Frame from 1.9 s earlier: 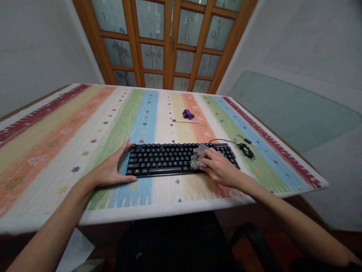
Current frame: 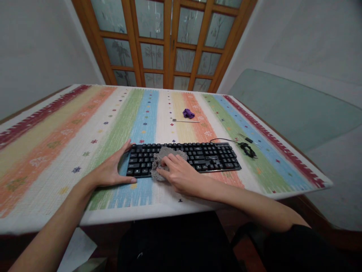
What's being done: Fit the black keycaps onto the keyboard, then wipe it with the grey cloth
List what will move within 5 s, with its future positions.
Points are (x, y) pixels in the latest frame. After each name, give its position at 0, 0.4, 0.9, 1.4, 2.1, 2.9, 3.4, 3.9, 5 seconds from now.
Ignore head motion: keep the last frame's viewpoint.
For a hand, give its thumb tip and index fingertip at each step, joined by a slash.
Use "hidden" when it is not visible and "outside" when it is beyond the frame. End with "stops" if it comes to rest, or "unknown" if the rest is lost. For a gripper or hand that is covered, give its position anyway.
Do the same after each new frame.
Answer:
black wired keyboard: (182, 159) (182, 159) (182, 159) (182, 159) (183, 159) (170, 159) stops
grey cloth: (165, 160) (184, 161) (198, 160) (211, 161) (219, 151) (200, 138) (194, 143) (204, 143) (205, 145)
left hand: (135, 180)/(130, 139) (134, 180)/(129, 139) (134, 179)/(129, 139) (134, 180)/(130, 139) (135, 178)/(134, 144) (128, 167)/(122, 135) (184, 164)/(183, 143) (182, 164)/(182, 144) unknown
right hand: (167, 177)/(160, 172) (187, 176)/(177, 171) (203, 176)/(190, 169) (215, 175)/(203, 169) (221, 157)/(216, 156) (202, 144)/(196, 141) (196, 148)/(190, 146) (207, 147)/(201, 148) (207, 152)/(202, 152)

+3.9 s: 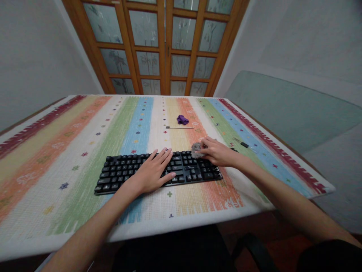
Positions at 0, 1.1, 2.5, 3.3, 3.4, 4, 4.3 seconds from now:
grey cloth: (197, 150) (198, 153) (195, 161) (193, 168) (198, 168) (204, 161) (202, 151)
right hand: (200, 155)/(195, 156) (200, 160)/(196, 161) (198, 172)/(192, 169) (198, 180)/(187, 173) (192, 184)/(183, 176) (212, 168)/(202, 164) (207, 156)/(199, 156)

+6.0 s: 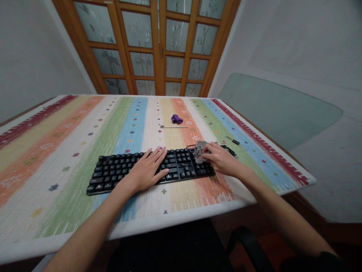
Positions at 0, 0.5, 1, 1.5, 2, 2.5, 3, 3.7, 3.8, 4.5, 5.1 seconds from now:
grey cloth: (201, 151) (206, 154) (200, 153) (204, 158) (206, 152) (202, 159) (202, 165) (211, 164) (207, 159) (150, 128) (162, 134)
right hand: (205, 158)/(200, 161) (211, 160)/(206, 162) (205, 162)/(196, 160) (207, 168)/(199, 167) (213, 158)/(204, 153) (208, 166)/(202, 166) (209, 178)/(197, 176) (217, 173)/(208, 172) (217, 165)/(208, 162) (154, 134)/(151, 135) (218, 131)/(217, 128)

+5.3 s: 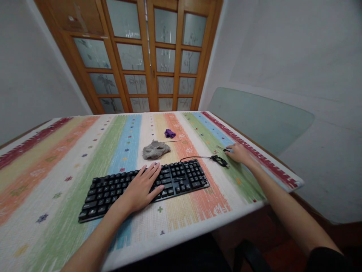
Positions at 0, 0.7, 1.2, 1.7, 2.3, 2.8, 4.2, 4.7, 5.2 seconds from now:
black wired keyboard: (152, 187) (152, 187) (152, 187) (152, 187) (152, 187) (155, 188) (226, 155) (216, 154) (215, 152)
small black plastic piece: (226, 150) (181, 142) (178, 146) stops
left hand: (163, 188)/(162, 167) (164, 187)/(162, 167) (164, 188)/(164, 168) (112, 195)/(101, 174) (109, 209)/(83, 185) (114, 212)/(87, 189) unknown
right hand: (226, 151)/(225, 149) (183, 142)/(183, 143) (179, 147)/(177, 148) (213, 159)/(212, 155) (201, 166)/(200, 164) (197, 166)/(197, 166) (276, 172)/(275, 173) (253, 178)/(248, 176) (251, 171)/(250, 175)

